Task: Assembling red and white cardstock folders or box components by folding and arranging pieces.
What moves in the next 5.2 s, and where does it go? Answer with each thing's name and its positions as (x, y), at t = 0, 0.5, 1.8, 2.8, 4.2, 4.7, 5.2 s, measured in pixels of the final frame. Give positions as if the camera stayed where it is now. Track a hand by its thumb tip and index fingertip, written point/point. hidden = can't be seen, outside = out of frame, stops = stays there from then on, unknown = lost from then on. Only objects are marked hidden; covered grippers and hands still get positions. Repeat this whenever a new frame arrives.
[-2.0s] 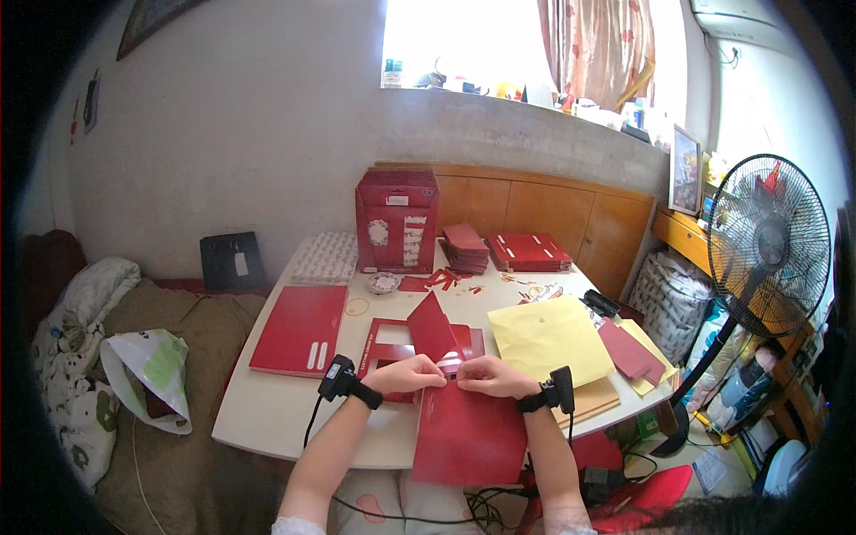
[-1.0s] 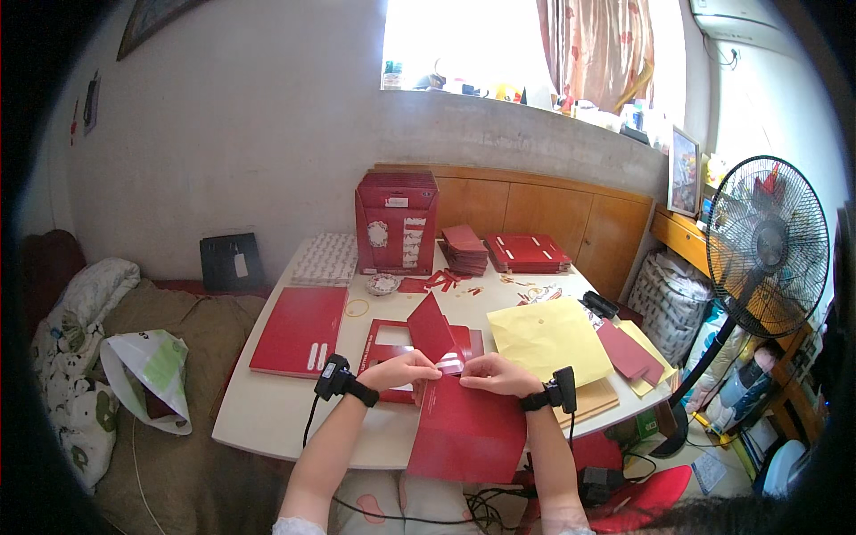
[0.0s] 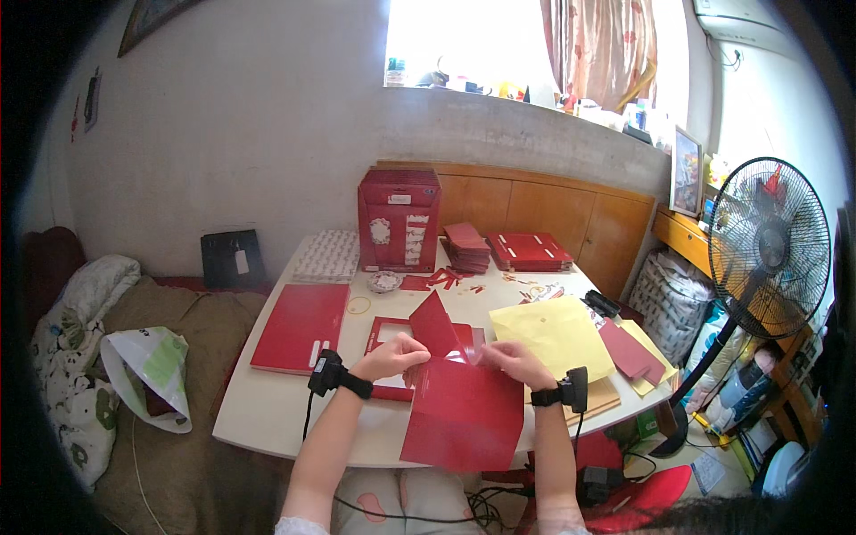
red and white folded cardstock: (463, 404) (470, 343) (427, 326) (411, 316) (439, 352) stops
left hand: (429, 356)/(419, 372) (391, 313)/(401, 322) (407, 324)/(439, 330) (397, 304)/(405, 297) (437, 335)/(436, 339) (436, 326)/(442, 328) (440, 333)/(443, 331)
right hand: (482, 354)/(479, 366) (515, 334)/(509, 314) (473, 347)/(464, 341) (501, 323)/(483, 348) (466, 338)/(469, 334) (467, 343)/(463, 337) (473, 345)/(464, 332)

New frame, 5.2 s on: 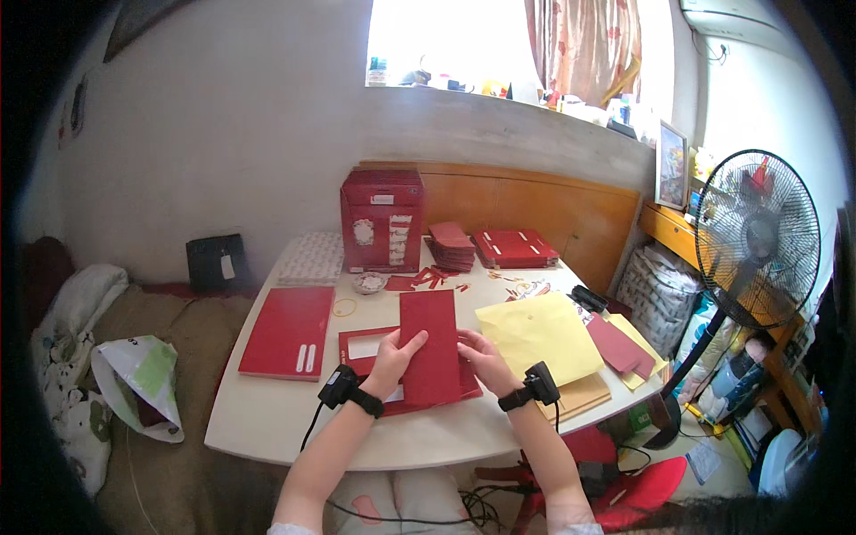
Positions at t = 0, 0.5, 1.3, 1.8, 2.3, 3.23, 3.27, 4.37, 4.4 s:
red and white folded cardstock: (429, 348) (432, 350) (423, 348) (429, 353) (430, 353) (429, 354) (429, 354) (419, 332) (420, 331)
plain red insert card: (615, 342) (615, 342) (615, 342) (615, 342) (608, 342) (609, 342) (608, 342) (468, 284) (465, 288)
left hand: (425, 334)/(428, 331) (425, 335)/(431, 337) (413, 331)/(421, 334) (423, 334)/(429, 340) (423, 335)/(429, 341) (425, 335)/(429, 341) (425, 335)/(429, 341) (401, 317)/(417, 318) (400, 315)/(417, 315)
right hand: (458, 345)/(449, 332) (456, 348)/(454, 326) (603, 326)/(606, 321) (603, 361)/(613, 357) (601, 355)/(609, 351) (602, 354)/(609, 351) (602, 354)/(609, 351) (529, 296)/(533, 285) (516, 300)/(522, 287)

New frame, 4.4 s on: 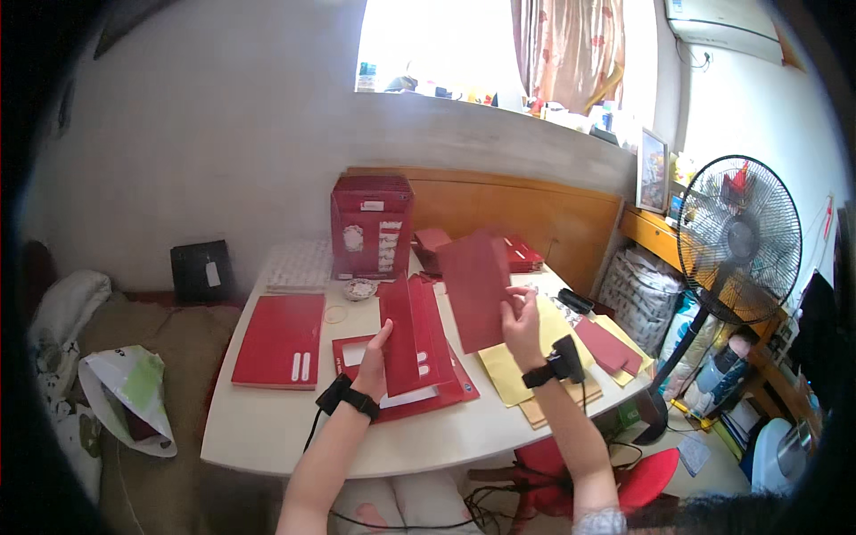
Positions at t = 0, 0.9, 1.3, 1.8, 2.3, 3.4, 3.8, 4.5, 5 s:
red and white folded cardstock: (412, 337) (398, 332) (415, 337) (470, 311) (460, 314) (426, 367) (424, 367) (424, 360) (429, 353)
plain red insert card: (477, 292) (431, 305) hidden hidden hidden hidden hidden hidden hidden
red die-cut cardstock frame: (407, 393) (407, 393) (407, 393) (399, 370) (395, 346) (386, 336) stops
left hand: (391, 321)/(408, 321) (382, 321)/(392, 315) (410, 335)/(376, 307) (424, 415)/(417, 354) (413, 384)/(416, 359) (418, 349)/(387, 312) (415, 347)/(397, 323) (406, 349)/(400, 340) (430, 357)/(430, 344)
right hand: (504, 303)/(509, 290) (446, 338)/(447, 323) (444, 340)/(437, 330) (478, 323)/(486, 316) (468, 327)/(474, 318) (433, 361)/(447, 324) (434, 362)/(444, 330) (430, 359)/(437, 339) (437, 345)/(438, 328)

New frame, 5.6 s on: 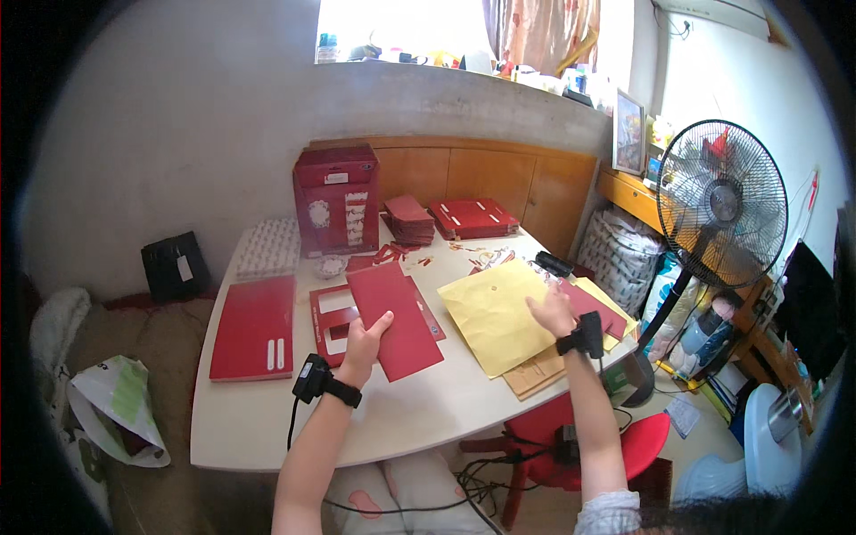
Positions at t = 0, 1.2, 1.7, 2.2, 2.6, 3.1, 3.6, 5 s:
large yellow sheet: (499, 313) (495, 266) (483, 268) stops
small tan adhesive square: hidden hidden hidden hidden hidden hidden (533, 359) (520, 338)
right hand: (527, 300)/(551, 284) (539, 286)/(542, 290) (536, 357)/(531, 354) (538, 363)/(537, 359) (538, 366)/(538, 359) (541, 365)/(537, 357) (539, 363)/(538, 358) (523, 342)/(525, 337)

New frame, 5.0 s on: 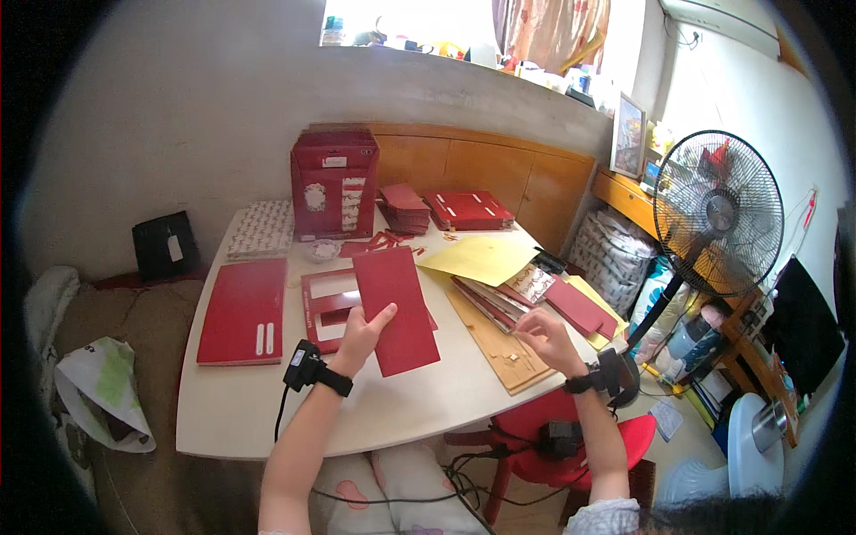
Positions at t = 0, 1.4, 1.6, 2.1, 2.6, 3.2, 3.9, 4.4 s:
red and white folded cardstock: (397, 310) (388, 296) (389, 297) (393, 304) (397, 310) (395, 291) (405, 335) (399, 332)
small tan adhesive square: (515, 332) (392, 290) (393, 290) (396, 293) (393, 288) hidden hidden hidden
left hand: (393, 303)/(395, 302) (394, 308)/(393, 297) (395, 310)/(394, 300) (399, 315)/(397, 307) (395, 310)/(394, 297) (376, 297)/(383, 298) (394, 311)/(396, 308) (387, 309)/(385, 304)
right hand: (518, 336)/(520, 331) (395, 290)/(397, 289) (393, 290)/(398, 289) (395, 293)/(405, 295) (420, 303)/(422, 301) (403, 329)/(400, 307) (531, 348)/(528, 344) (534, 361)/(533, 358)

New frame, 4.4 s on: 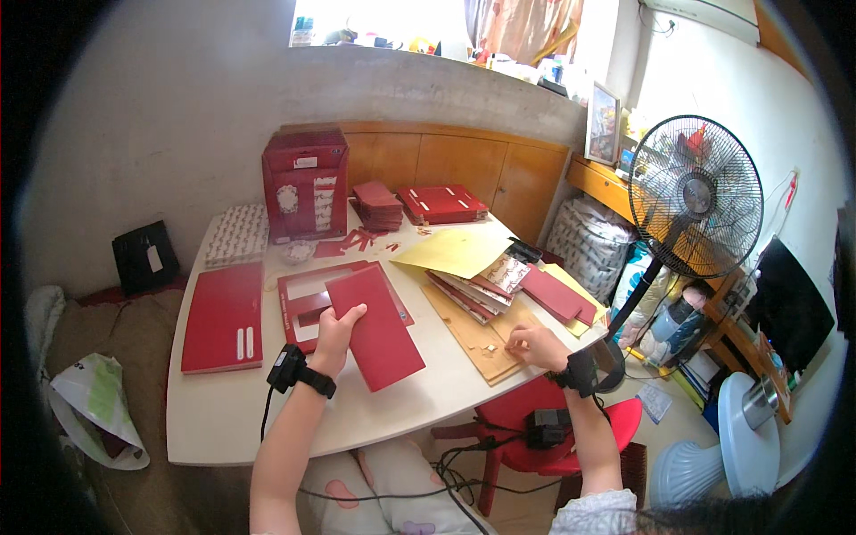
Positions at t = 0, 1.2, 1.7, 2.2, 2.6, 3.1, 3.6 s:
small tan adhesive square: hidden hidden hidden (515, 347) (427, 318) (384, 304) (408, 307)
left hand: (362, 306)/(360, 301) (360, 304)/(356, 298) (359, 302)/(360, 299) (359, 302)/(360, 299) (372, 303)/(371, 294) (374, 305)/(375, 297) (381, 312)/(380, 304)
right hand: (513, 350)/(512, 348) (516, 350)/(517, 344) (517, 350)/(517, 344) (520, 350)/(522, 345) (429, 319)/(432, 317) (389, 305)/(393, 304) (409, 310)/(413, 307)

